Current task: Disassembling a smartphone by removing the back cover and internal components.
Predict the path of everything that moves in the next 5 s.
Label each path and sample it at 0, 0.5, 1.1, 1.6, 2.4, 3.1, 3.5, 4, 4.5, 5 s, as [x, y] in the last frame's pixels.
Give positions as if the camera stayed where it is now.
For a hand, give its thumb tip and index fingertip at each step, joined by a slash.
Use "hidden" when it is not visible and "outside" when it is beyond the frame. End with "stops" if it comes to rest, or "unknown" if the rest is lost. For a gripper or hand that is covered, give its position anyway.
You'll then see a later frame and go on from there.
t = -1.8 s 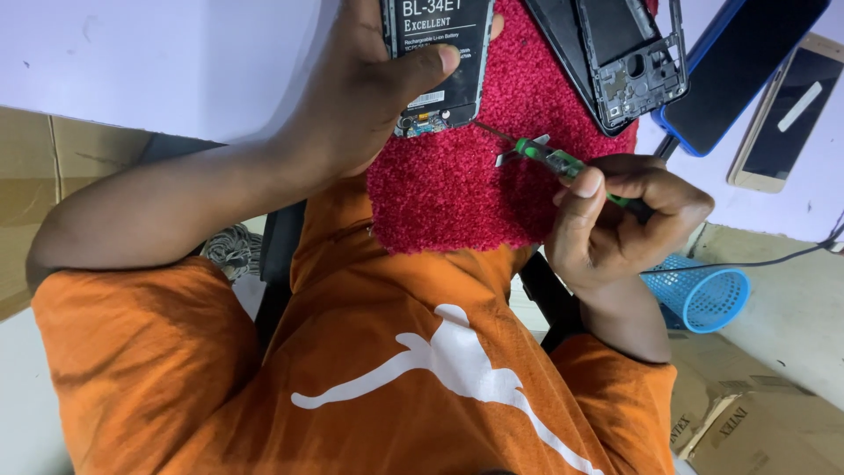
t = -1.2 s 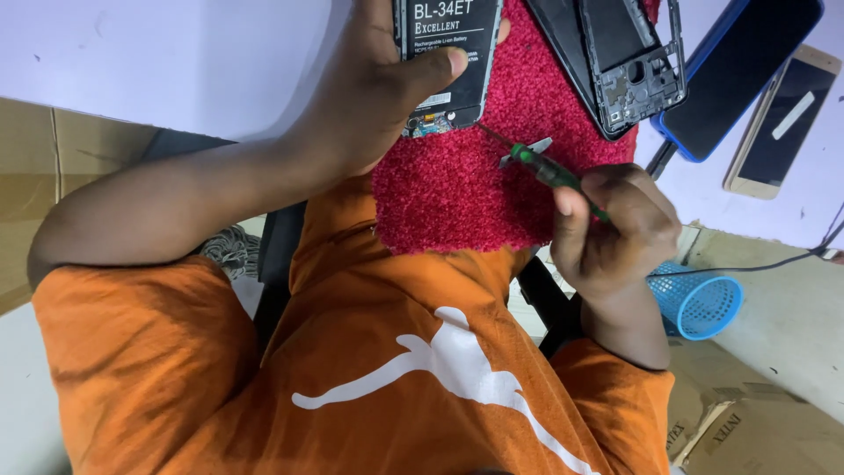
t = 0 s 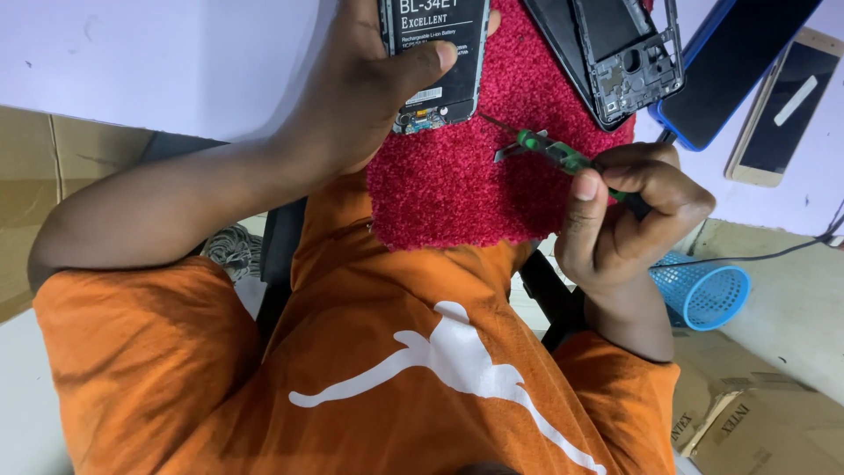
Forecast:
opened smartphone body: [434, 33] [413, 24] [395, 10] outside [445, 20] [441, 21] stops
green-handled screwdriver: [567, 158] [574, 95] [547, 107] [522, 78] [550, 102] stops
black BL-34ET battery: [435, 44] [419, 28] [404, 24] [406, 21] [447, 56] [442, 46] stops
small black speaker module: [456, 112] [459, 88] [453, 84] [452, 88] [467, 138] [463, 125] [462, 125] [464, 127] [466, 131] [446, 152]
left hand: [450, 48]/outside [429, 29]/outside [420, 24]/outside [429, 26]/outside [444, 83]/[431, 7] [437, 72]/[410, 27] [438, 71]/[416, 18] [437, 71]/[414, 22] [433, 74]/[414, 23] [434, 72]/[403, 39]
right hand: [596, 173]/[616, 179] [590, 136]/[620, 148] [516, 126]/[535, 117] [474, 118]/[484, 118] [480, 139]/[493, 119] [459, 132]/[470, 109] [458, 133]/[470, 109] [466, 133]/[487, 111] [455, 139]/[503, 129] [436, 170]/[456, 170]

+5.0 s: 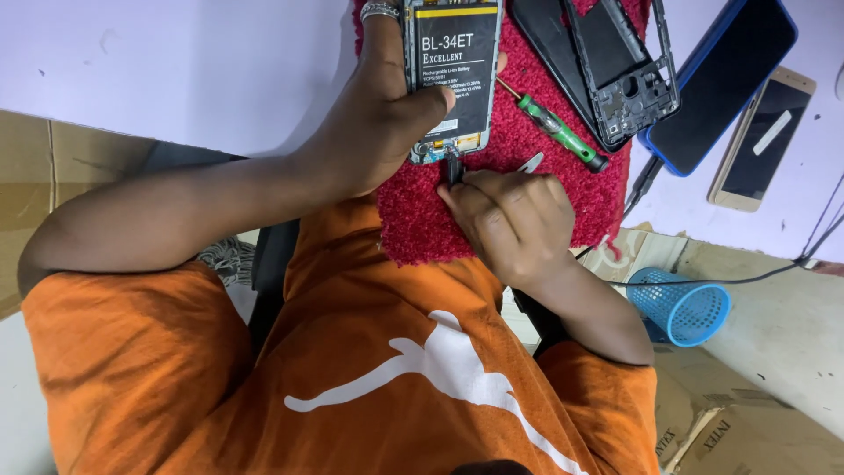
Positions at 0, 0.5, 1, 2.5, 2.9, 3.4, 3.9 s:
black BL-34ET battery: [452, 73] [452, 73] [452, 73] [453, 101] [448, 84] [454, 83] [458, 92]
small black speaker module: [454, 169] [451, 171] [447, 171] [455, 179] [472, 162] [475, 154] [474, 155]
left hand: [445, 94]/[416, 62] [447, 92]/[416, 59] [445, 92]/[423, 56] [445, 104]/[436, 25] [443, 83]/[436, 4] [452, 78]/outside [461, 94]/[469, 22]
right hand: [443, 186]/[463, 187] [436, 189]/[447, 188] [434, 193]/[442, 193] [435, 186]/[479, 176] [494, 170]/[498, 169] [502, 155]/[510, 164] [481, 155]/[507, 146]

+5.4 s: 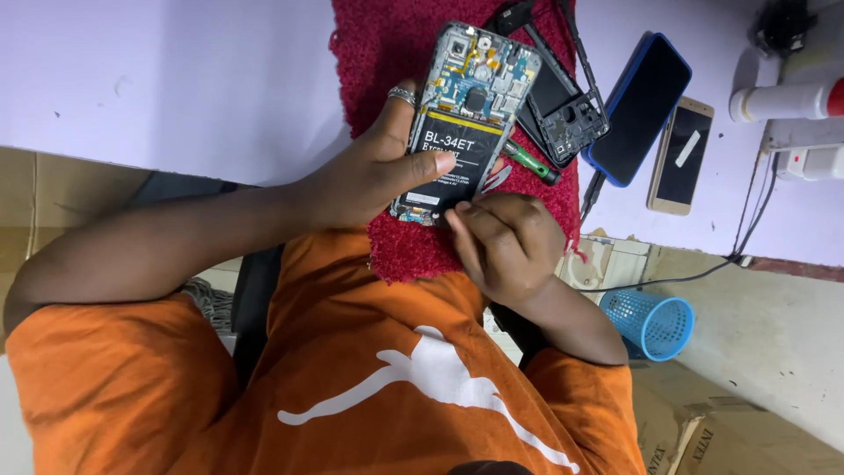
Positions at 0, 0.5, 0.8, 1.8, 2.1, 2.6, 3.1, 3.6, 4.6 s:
opened smartphone body: [462, 125] [451, 109] [451, 111] [432, 87] [441, 90] [448, 96] [441, 98] [436, 99] [447, 101]
black BL-34ET battery: [450, 161] [442, 148] [441, 149] [430, 130] [437, 131] [445, 136] [439, 138] [437, 139] [445, 141]
small black speaker module: [446, 215] [448, 206] [442, 202] [445, 184] [449, 186] [460, 190] stops
round black fingerprint sensor: [475, 100] [459, 79] [457, 82] [434, 54] [444, 58] [451, 67] [443, 68] [439, 71] [449, 73]
left hand: [447, 157]/[449, 114] [443, 143]/[449, 85] [441, 141]/[444, 90] [379, 91]/[404, 89] [398, 89]/[441, 73] [416, 103]/[458, 80] [422, 125]/[422, 66] [416, 128]/[416, 64] [461, 163]/[437, 78]
right hand: [450, 213]/[469, 210] [489, 230]/[481, 159] [503, 221]/[479, 157] [498, 179]/[516, 195] [513, 175]/[513, 141] [509, 171]/[534, 173] [484, 187]/[511, 209] [497, 178]/[520, 195] [468, 192]/[485, 179]

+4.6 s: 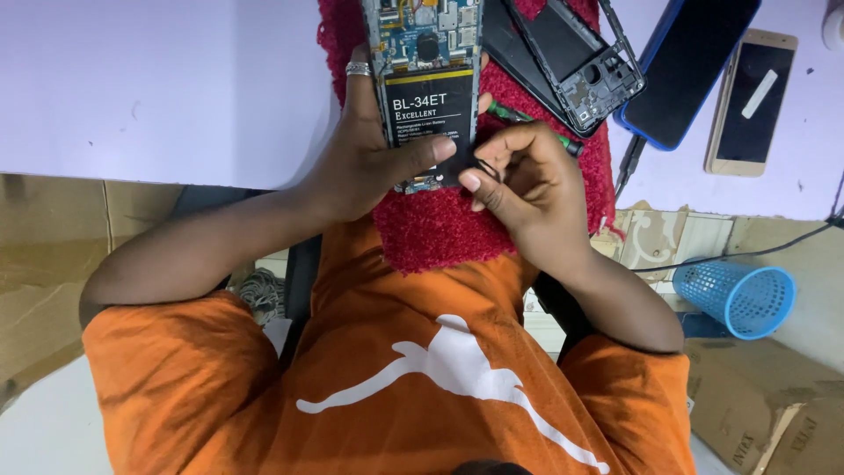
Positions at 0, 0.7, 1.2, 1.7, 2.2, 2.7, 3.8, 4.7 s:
opened smartphone body: [430, 79] [436, 118] [437, 109] [442, 104] [440, 101] [447, 103] [456, 204] [450, 106]
black BL-34ET battery: [433, 124] [433, 147] [433, 149] [433, 149] [433, 144] [435, 149] hidden [444, 157]
silver scalpel blade: [487, 168] [502, 156] [495, 161] [488, 172] [476, 169] [481, 169] hidden [494, 160]
round black fingerprint sensor: [427, 47] [442, 105] [442, 97] [442, 88] [444, 73] [454, 80] hidden [454, 87]
left hand: [450, 146]/[419, 55] [451, 168]/[435, 88] [449, 166]/[411, 68] [447, 167]/[401, 61] [447, 161]/[418, 66] [395, 124]/[412, 70] [388, 220]/[456, 177] [395, 136]/[436, 81]
right hand: [468, 175]/[486, 159] [488, 159]/[497, 159] [482, 166]/[481, 165] [471, 178]/[469, 170] [457, 183]/[461, 175] [460, 184]/[468, 183] [475, 196]/[487, 207] [465, 183]/[470, 156]

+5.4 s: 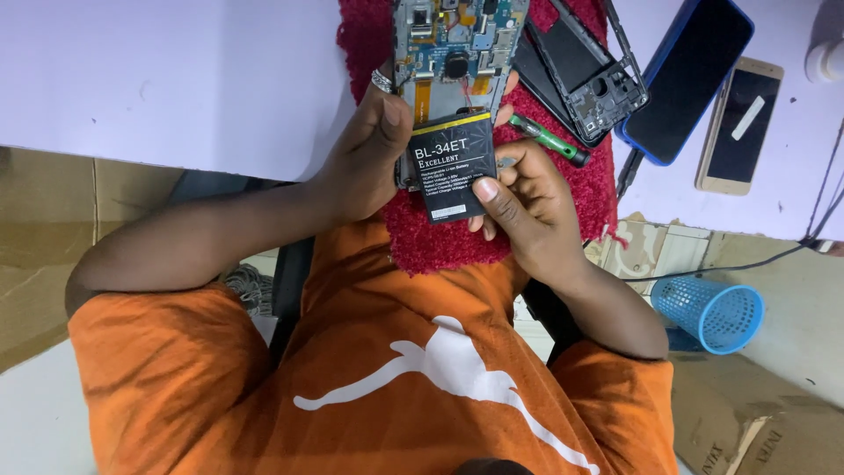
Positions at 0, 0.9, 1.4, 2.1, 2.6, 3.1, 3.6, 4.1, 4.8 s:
opened smartphone body: [452, 90] [445, 71] [449, 64] [561, 204] [586, 249] [581, 240] [578, 235] [574, 233] [572, 223]
black BL-34ET battery: [456, 166] [451, 145] [458, 142] [529, 262] [553, 289] [542, 270] [539, 272] [542, 274] [538, 266]
silver scalpel blade: [505, 162] [514, 157] [513, 151] [511, 144] stops
round black fingerprint sensor: [456, 65] [446, 44] [451, 33] [579, 197] [601, 253] [610, 249] [611, 251] [626, 266] [688, 240]
left hand: [393, 116]/[399, 139] [392, 87]/[399, 113] [457, 139]/[456, 54] [536, 258]/[534, 177] [552, 292]/[574, 245] [541, 277]/[571, 231] [539, 280]/[556, 231] [542, 280]/[553, 222] [540, 269]/[545, 210]
right hand: [484, 181]/[483, 174] [539, 150]/[525, 164] [491, 195]/[517, 122] [607, 233]/[650, 216] [621, 270]/[657, 265] [601, 249]/[631, 250] [595, 251]/[629, 255] [592, 254]/[646, 283] [669, 240]/[710, 262]

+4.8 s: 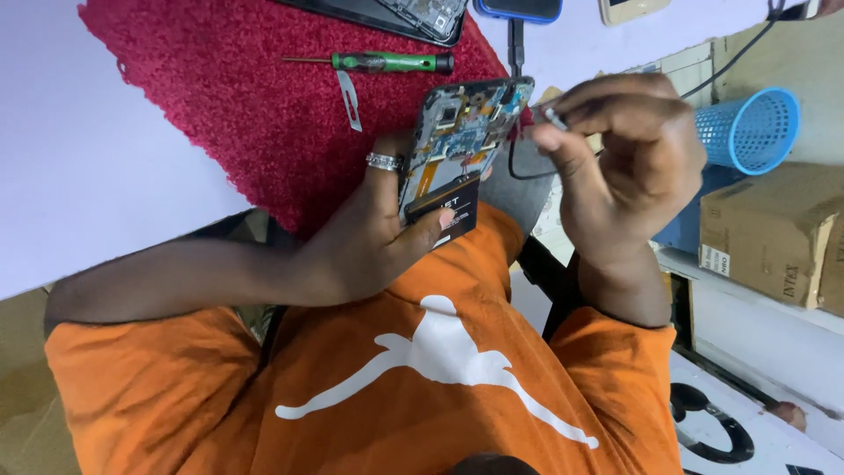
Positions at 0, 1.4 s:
round black fingerprint sensor: [554, 119] [525, 122]
right hand: [536, 129]/[587, 132] [539, 135]/[543, 94]

